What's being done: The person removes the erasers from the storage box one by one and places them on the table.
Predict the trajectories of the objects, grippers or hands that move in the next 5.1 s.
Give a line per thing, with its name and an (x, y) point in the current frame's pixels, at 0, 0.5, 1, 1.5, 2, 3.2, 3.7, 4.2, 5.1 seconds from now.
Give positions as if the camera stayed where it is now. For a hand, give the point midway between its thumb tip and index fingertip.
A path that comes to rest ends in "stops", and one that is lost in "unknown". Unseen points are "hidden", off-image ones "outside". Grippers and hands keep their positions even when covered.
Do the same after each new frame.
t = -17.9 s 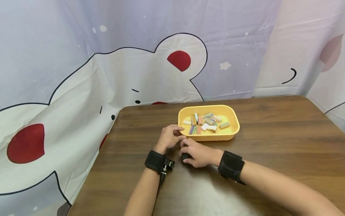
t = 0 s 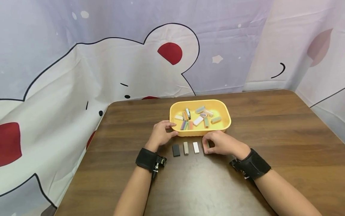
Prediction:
orange and green eraser: (216, 120) (216, 120) (216, 120) (216, 120) (216, 120) hidden hidden (220, 126) (219, 135)
right hand: (207, 151) (207, 154) (207, 153) (210, 130) (215, 113) (218, 123) (218, 122) (219, 120) (218, 137)

